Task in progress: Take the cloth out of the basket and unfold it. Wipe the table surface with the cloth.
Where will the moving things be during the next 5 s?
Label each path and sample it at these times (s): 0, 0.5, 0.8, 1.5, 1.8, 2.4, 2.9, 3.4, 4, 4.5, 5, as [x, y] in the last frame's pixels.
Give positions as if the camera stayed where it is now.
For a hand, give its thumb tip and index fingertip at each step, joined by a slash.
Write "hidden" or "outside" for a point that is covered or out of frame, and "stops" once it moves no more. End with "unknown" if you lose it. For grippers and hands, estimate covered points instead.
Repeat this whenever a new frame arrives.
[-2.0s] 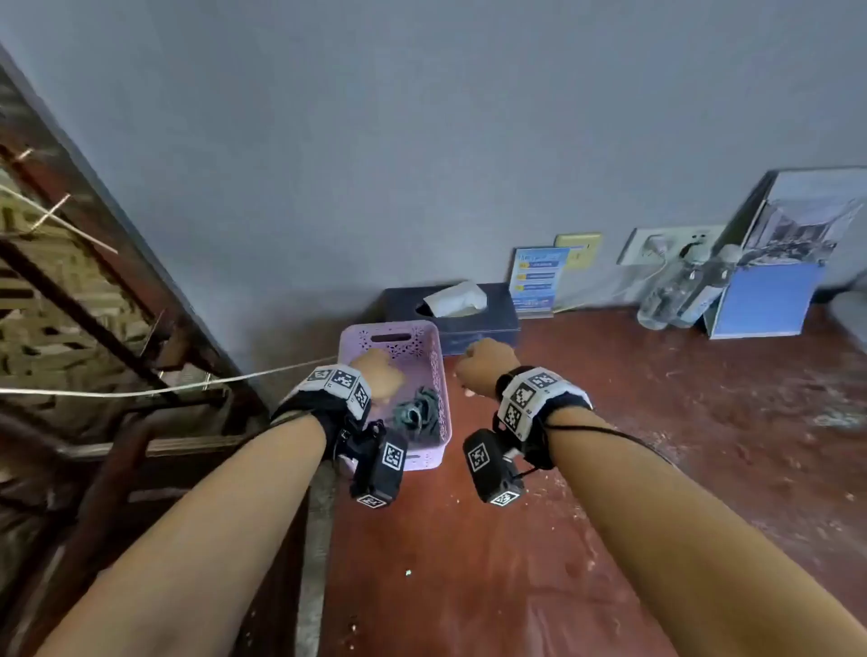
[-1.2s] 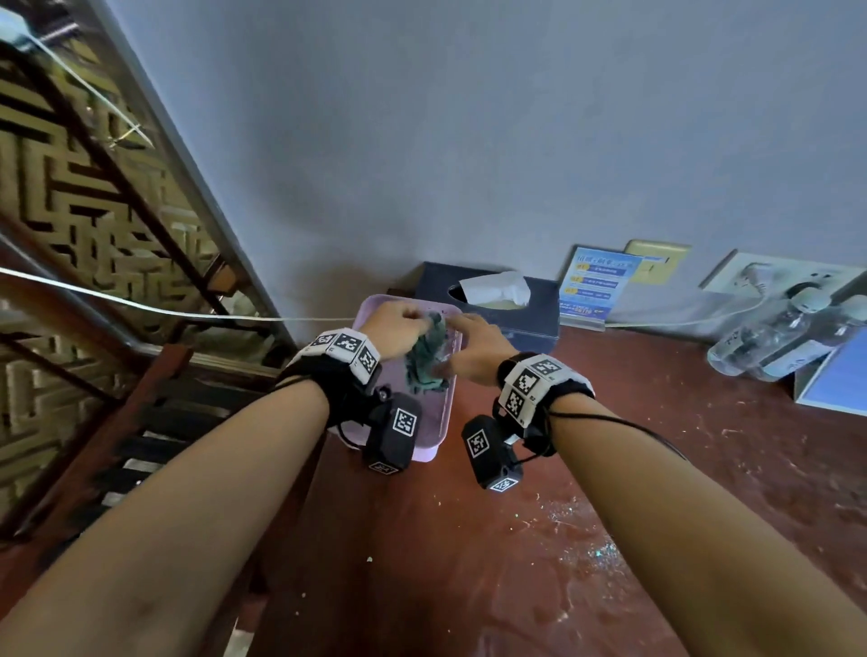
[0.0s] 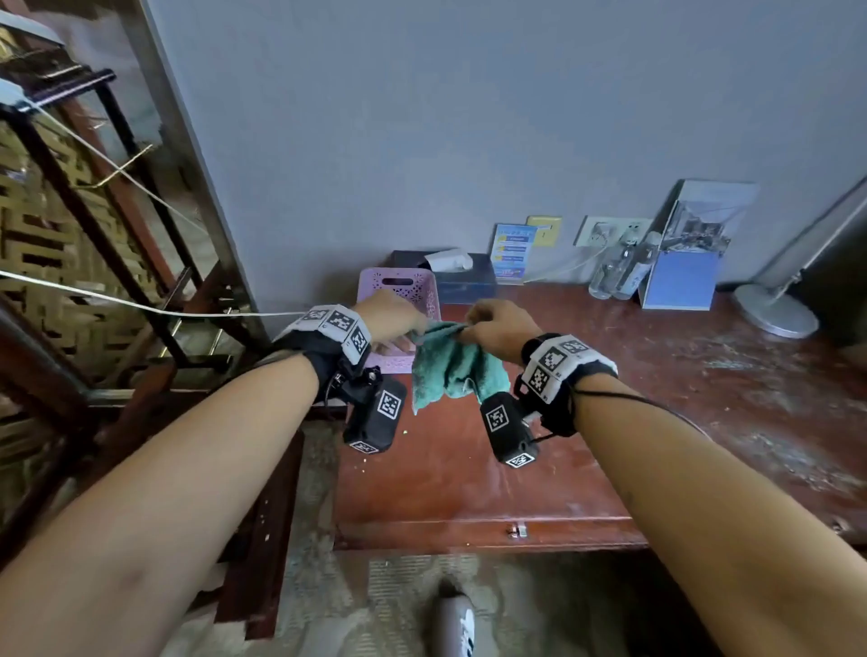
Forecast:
teal cleaning cloth: [451, 367] [490, 380] [520, 367] [486, 450] [455, 455] [459, 422] [473, 425] [475, 451] [463, 443] [453, 440] [504, 454]
left hand: [420, 331]/[423, 334] [456, 308]/[449, 327] [469, 308]/[467, 322] [447, 402]/[428, 389] [393, 434]/[378, 423] [444, 443]/[436, 420] [466, 459]/[458, 439] [441, 438]/[432, 458] [420, 409]/[411, 408] [379, 431]/[371, 405] [379, 429]/[371, 403]
right hand: [458, 334]/[466, 331] [477, 347]/[495, 357] [566, 362]/[565, 350] [514, 396]/[540, 384] [482, 432]/[493, 405] [480, 436]/[481, 399] [503, 428]/[509, 417] [505, 409]/[512, 390] [462, 429]/[486, 405] [431, 433]/[441, 402] [482, 443]/[497, 416]

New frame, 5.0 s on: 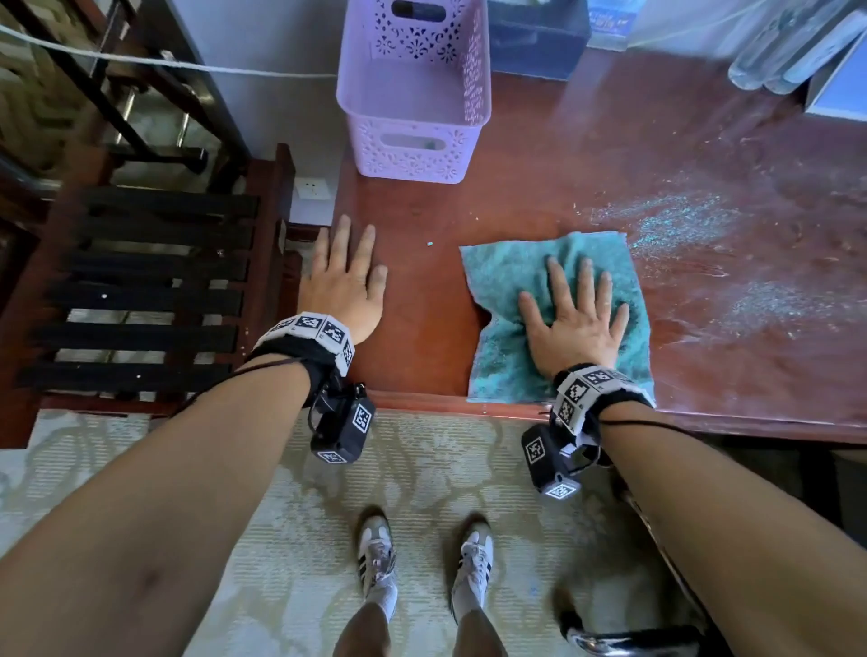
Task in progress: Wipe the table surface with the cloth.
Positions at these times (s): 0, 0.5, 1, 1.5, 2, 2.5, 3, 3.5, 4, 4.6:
teal cleaning cloth: [558, 318] [480, 318] [389, 317] [504, 323] [516, 328] [404, 341] [422, 299] [412, 288] [401, 250] [471, 255]
left hand: [378, 264]/[367, 224] [366, 256]/[362, 221] [307, 275]/[296, 245] [354, 296]/[326, 256] [340, 290]/[309, 271] [318, 293]/[319, 305] [329, 278]/[319, 298] [311, 273]/[312, 302] [310, 271]/[313, 315] [373, 248]/[338, 213]
right hand: [526, 298]/[554, 261] [452, 307]/[463, 263] [335, 338]/[325, 294] [463, 307]/[486, 266] [490, 316]/[503, 274] [383, 367]/[367, 325] [373, 302]/[362, 262] [362, 288]/[340, 254] [377, 229]/[363, 197] [430, 247]/[428, 210]

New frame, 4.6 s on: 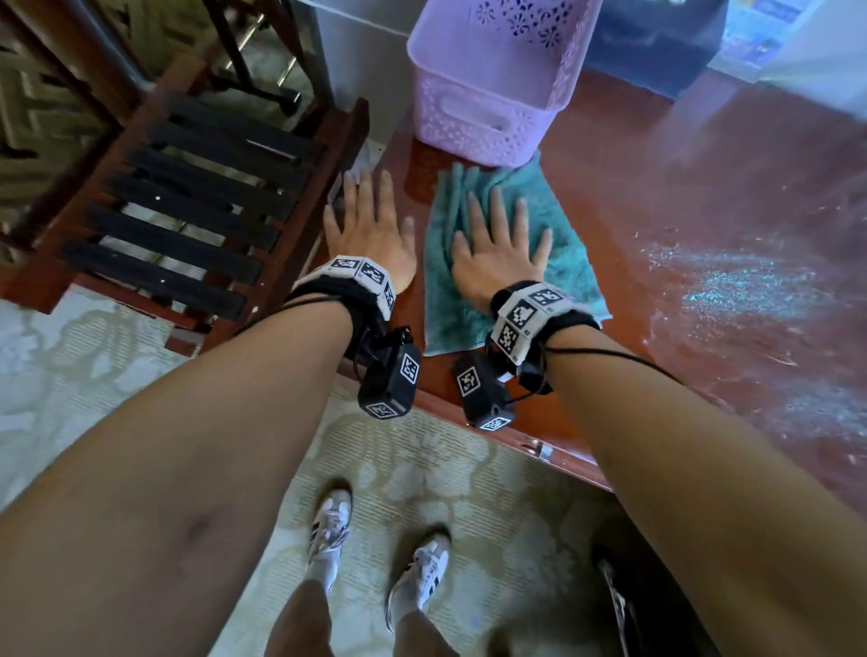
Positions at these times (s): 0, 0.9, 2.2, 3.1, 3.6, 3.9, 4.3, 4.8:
teal cleaning cloth: [504, 255] [642, 388] [676, 380] [680, 290] [629, 232] [586, 211] [590, 181] [601, 126]
left hand: [402, 217]/[379, 171] [506, 277]/[500, 225] [512, 269]/[493, 216] [480, 220]/[422, 175] [445, 188]/[399, 156] [455, 184]/[402, 161] [468, 179]/[414, 160] [472, 172]/[439, 145]
right hand: [461, 232]/[473, 194] [613, 359]/[659, 330] [643, 339]/[691, 317] [614, 256]/[645, 235] [593, 204]/[619, 176] [550, 196]/[552, 161] [551, 184]/[533, 152] [561, 116]/[562, 84]

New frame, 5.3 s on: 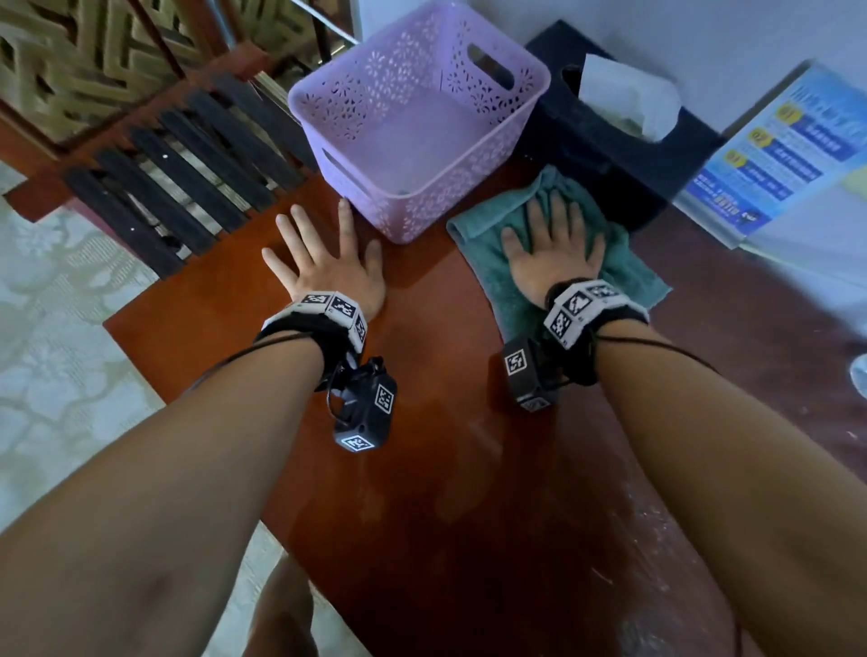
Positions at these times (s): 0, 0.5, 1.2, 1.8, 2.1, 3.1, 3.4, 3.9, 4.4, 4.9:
teal cleaning cloth: [550, 257] [654, 324] [675, 287] [737, 344] [671, 283] [776, 359] [777, 357] [768, 417] [720, 460] [743, 596]
left hand: [372, 239]/[337, 201] [536, 278]/[500, 248] [569, 244]/[547, 193] [587, 240]/[553, 189] [587, 242]/[554, 188] [641, 278]/[594, 224] [643, 279]/[596, 224] [624, 306]/[608, 241] [577, 355]/[576, 302] [545, 381]/[547, 325]
right hand: [508, 231]/[531, 199] [613, 290]/[650, 265] [648, 251]/[669, 225] [709, 305]/[738, 285] [643, 250]/[658, 217] [766, 325]/[807, 315] [768, 314]/[812, 306] [722, 369]/[775, 357] [674, 397]/[734, 392] [711, 524]/[771, 530]

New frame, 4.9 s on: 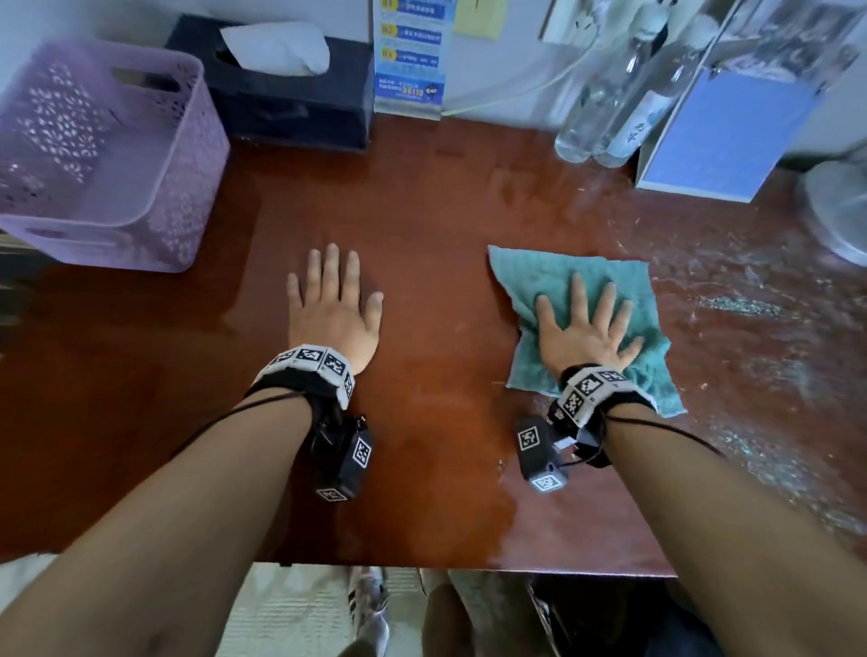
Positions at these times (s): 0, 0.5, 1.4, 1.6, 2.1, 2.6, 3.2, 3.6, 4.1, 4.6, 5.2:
teal cleaning cloth: [585, 326] [578, 364] [554, 455] [483, 465] [483, 485] [609, 493] [652, 478] [698, 463] [839, 485] outside outside
left hand: [375, 289]/[349, 251] [370, 308]/[348, 267] [355, 408]/[334, 359] [351, 425]/[331, 376] [367, 448]/[336, 395] [494, 449]/[440, 404] [556, 429]/[506, 382] [580, 402]/[533, 356] [667, 414]/[618, 368] [699, 428]/[648, 384] [779, 447]/[728, 399]
right hand: [539, 299]/[575, 276] [535, 340]/[573, 311] [488, 423]/[524, 384] [426, 483]/[436, 422] [415, 506]/[426, 442] [538, 489]/[557, 434] [589, 478]/[594, 427] [651, 448]/[672, 404] [803, 462]/[828, 431] [826, 473]/[844, 434] outside

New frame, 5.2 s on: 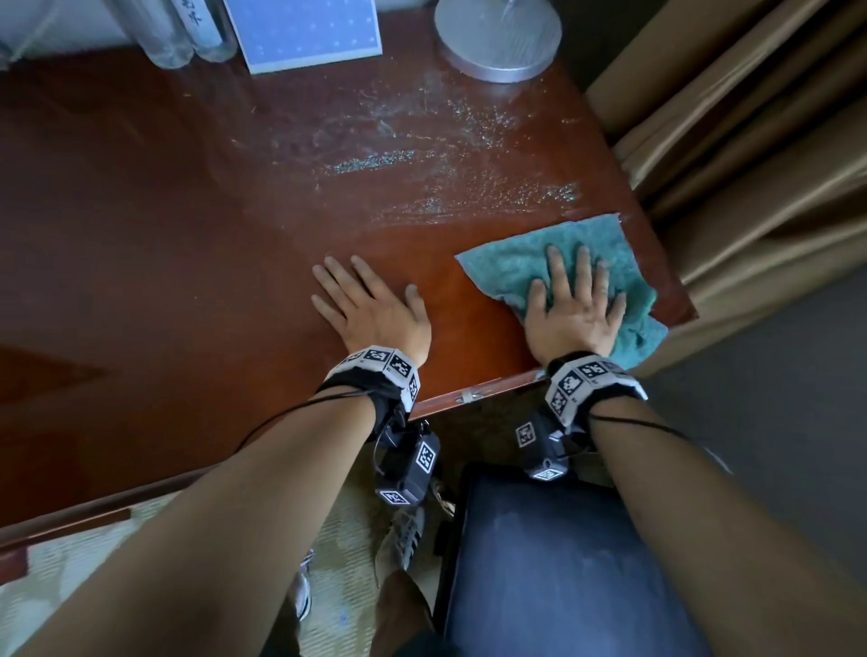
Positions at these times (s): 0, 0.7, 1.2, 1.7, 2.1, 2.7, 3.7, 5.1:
teal cleaning cloth: [569, 287] [585, 289] [610, 266] [555, 275] [609, 244] [590, 226] [330, 211] [307, 135]
left hand: [410, 285]/[351, 258] [419, 281]/[362, 258] [420, 279]/[360, 256] [318, 256]/[250, 244] [316, 255]/[248, 241] [262, 243]/[203, 219] [180, 220]/[115, 201] [144, 174]/[117, 151]
right hand: [537, 283]/[556, 248] [531, 296]/[542, 257] [555, 250]/[581, 222] [485, 265]/[513, 232] [570, 222]/[609, 204] [553, 202]/[590, 185] [289, 207]/[315, 169] [267, 135]/[278, 107]

